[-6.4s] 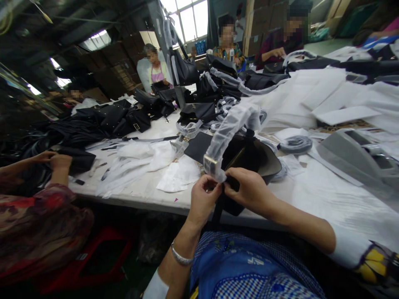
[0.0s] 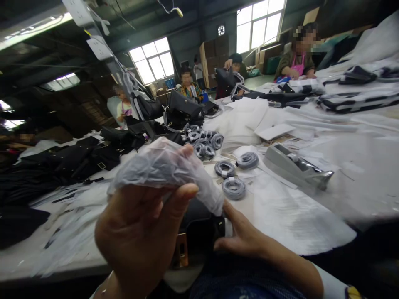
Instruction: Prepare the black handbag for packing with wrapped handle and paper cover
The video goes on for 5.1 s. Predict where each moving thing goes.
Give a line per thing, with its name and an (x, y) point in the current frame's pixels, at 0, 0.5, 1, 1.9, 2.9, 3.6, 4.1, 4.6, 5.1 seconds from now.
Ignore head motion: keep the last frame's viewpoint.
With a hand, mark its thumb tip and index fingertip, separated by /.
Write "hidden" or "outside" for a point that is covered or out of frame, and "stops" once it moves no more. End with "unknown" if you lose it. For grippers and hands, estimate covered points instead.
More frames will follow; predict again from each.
black handbag with wrapped handle: (198, 228) (204, 230) (217, 218) (216, 216) (215, 214) (208, 220) (203, 225) (212, 221) (208, 228)
large white cover sheet: hidden hidden hidden hidden hidden (229, 121) (212, 199) (207, 207) (197, 202)
left hand: (193, 186)/(174, 156) (200, 146)/(201, 134) (197, 245)/(196, 203) (202, 236)/(209, 218) (217, 240)/(222, 227) unknown
right hand: (214, 245)/(215, 189) (225, 207)/(225, 194) (247, 212)/(242, 187) (244, 224)/(221, 216) (230, 170)/(227, 169) (223, 122)/(223, 123) (245, 227)/(224, 219) (225, 244)/(205, 215) (231, 217)/(203, 210)

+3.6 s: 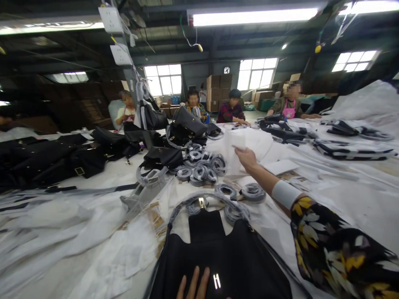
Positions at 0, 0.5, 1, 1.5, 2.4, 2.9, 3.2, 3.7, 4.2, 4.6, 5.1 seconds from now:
black handbag with wrapped handle: (206, 280) (198, 288) (212, 282) (206, 295) (212, 267) stops
large white cover sheet: (240, 149) (221, 253) (210, 261) (199, 255) (209, 278) (216, 279) (215, 278) (215, 276) (215, 275) (213, 274) (215, 266)
right hand: (233, 149)/(233, 150) outside/(240, 296) outside/(207, 276) (248, 291)/(208, 271) outside outside/(221, 283) outside/(219, 283) outside/(218, 288) outside/(218, 288) outside/(216, 279) outside/(221, 266)

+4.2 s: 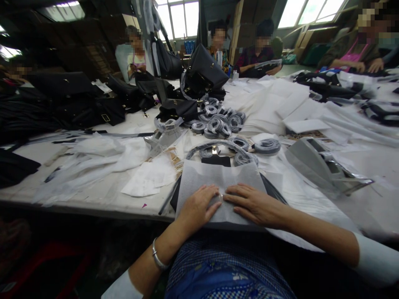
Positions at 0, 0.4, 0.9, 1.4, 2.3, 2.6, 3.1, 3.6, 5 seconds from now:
large white cover sheet: (221, 191) (219, 193) (221, 194) (220, 191) (220, 194) (220, 197) (220, 198) (220, 197) (228, 197)
left hand: (220, 205)/(221, 193) (221, 213)/(221, 195) (218, 207)/(219, 192) (213, 175)/(210, 169) (213, 180)/(210, 172) (213, 185)/(207, 176) (212, 183)/(206, 176) (213, 174)/(209, 175) (221, 212)/(223, 188)
right hand: (235, 210)/(222, 198) (236, 212)/(221, 194) (238, 210)/(226, 188) (230, 174)/(226, 171) (229, 179)/(227, 174) (230, 181)/(231, 175) (233, 184)/(233, 176) (232, 176)/(230, 175) (216, 153)/(218, 153)

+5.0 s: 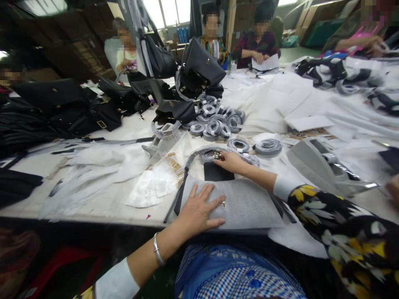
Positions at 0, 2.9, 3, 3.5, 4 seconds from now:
black handbag with wrapped handle: (224, 195) hidden (225, 197) (219, 203) (217, 200)
small white foam pad: (307, 123) (295, 113) (254, 123) (213, 182) (215, 198)
right hand: (216, 160)/(218, 158) (305, 110)/(298, 103) (291, 134)/(280, 129) (231, 202)/(226, 182) (243, 210)/(223, 202)

